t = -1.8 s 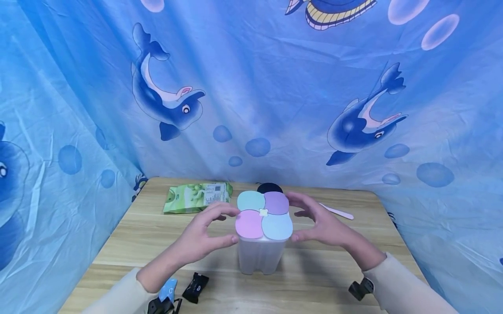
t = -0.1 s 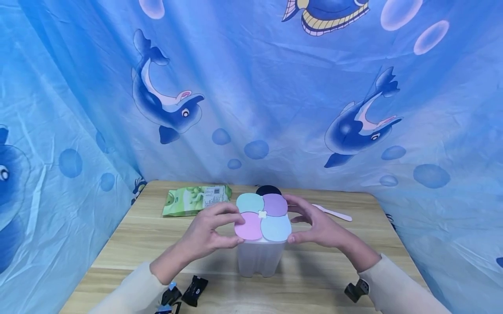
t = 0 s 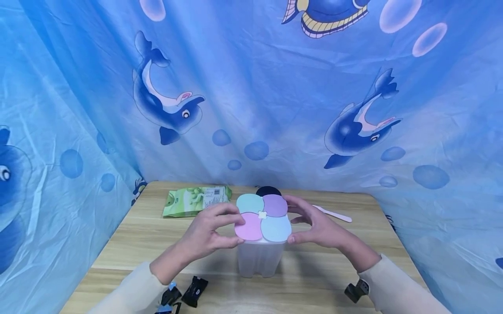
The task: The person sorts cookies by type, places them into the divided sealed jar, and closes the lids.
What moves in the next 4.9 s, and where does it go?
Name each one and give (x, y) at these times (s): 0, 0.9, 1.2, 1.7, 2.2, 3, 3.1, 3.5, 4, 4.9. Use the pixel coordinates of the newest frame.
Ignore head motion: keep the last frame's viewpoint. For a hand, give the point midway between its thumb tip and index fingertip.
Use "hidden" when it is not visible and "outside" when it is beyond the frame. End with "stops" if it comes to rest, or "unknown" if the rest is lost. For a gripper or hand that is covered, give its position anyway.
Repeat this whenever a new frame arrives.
pink flip lid of the divided jar: (248, 226) (250, 222) (255, 216) (259, 214) stops
left hand: (239, 235) (236, 220) (241, 210) (246, 205) (246, 205) (246, 205) (245, 205) (226, 211) (209, 254) (199, 287)
right hand: (281, 218) (280, 219) (280, 219) (280, 219) (274, 215) (263, 226) stops

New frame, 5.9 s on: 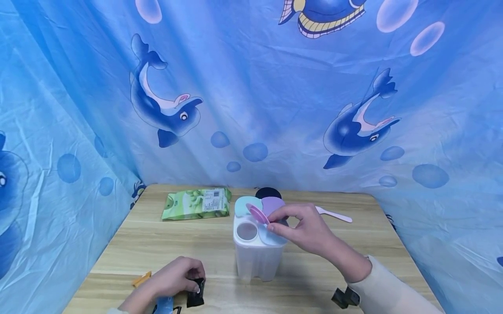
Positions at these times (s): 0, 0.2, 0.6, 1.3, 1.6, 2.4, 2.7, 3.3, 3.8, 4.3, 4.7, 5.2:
black cookie packet with white logo: (196, 292) (196, 284) (202, 259) (235, 223) (245, 224) (247, 230) (248, 232) hidden hidden hidden hidden hidden
left hand: (195, 289) (195, 283) (196, 258) (225, 220) (237, 223) (245, 233) (246, 233) (244, 234) (208, 233) (162, 250) (146, 264) (144, 278)

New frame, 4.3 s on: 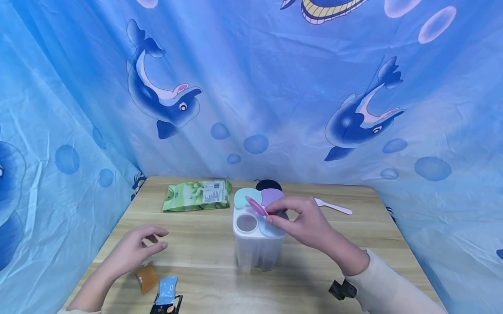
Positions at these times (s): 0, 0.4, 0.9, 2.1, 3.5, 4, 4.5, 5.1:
orange cookie packet: (147, 277) (147, 277) (147, 277) (150, 266) (235, 215) (247, 219) stops
left hand: (162, 242) (146, 256) (145, 270) (140, 262) (222, 209) (238, 215) (243, 218) (247, 225)

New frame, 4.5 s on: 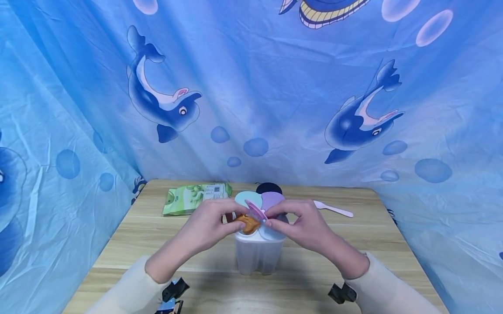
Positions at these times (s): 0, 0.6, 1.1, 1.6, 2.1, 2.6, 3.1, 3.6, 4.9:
light blue cookie packet: (167, 304) (167, 304) (167, 304) (167, 304) (167, 304) (167, 304) (164, 297) (165, 297) (171, 264)
left hand: (243, 222) (247, 229) (245, 235) (243, 237) (207, 240) (176, 262) (169, 283) (167, 295) (167, 261)

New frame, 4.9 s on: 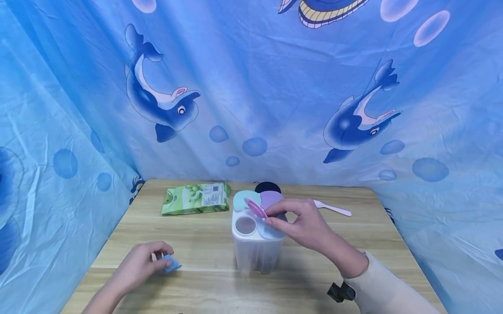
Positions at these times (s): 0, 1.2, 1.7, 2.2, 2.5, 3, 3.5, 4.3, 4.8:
light blue cookie packet: (171, 263) (236, 221) (246, 223) (245, 225) (249, 227) hidden hidden hidden hidden
left hand: (166, 261) (226, 216) (240, 220) (245, 222) (246, 230) (246, 229) (214, 237) (174, 293) (175, 311)

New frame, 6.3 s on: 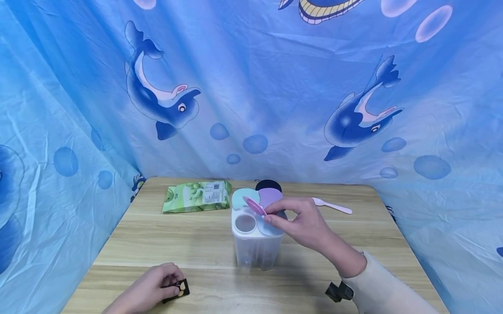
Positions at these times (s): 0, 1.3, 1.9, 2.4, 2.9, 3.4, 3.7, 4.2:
black packet with cookie picture: (176, 290) (206, 223) (235, 209) (244, 218) (246, 220) (248, 222) (248, 226) hidden
left hand: (176, 291) (200, 218) (222, 209) (235, 217) (238, 220) (240, 224) (247, 230) (238, 199)

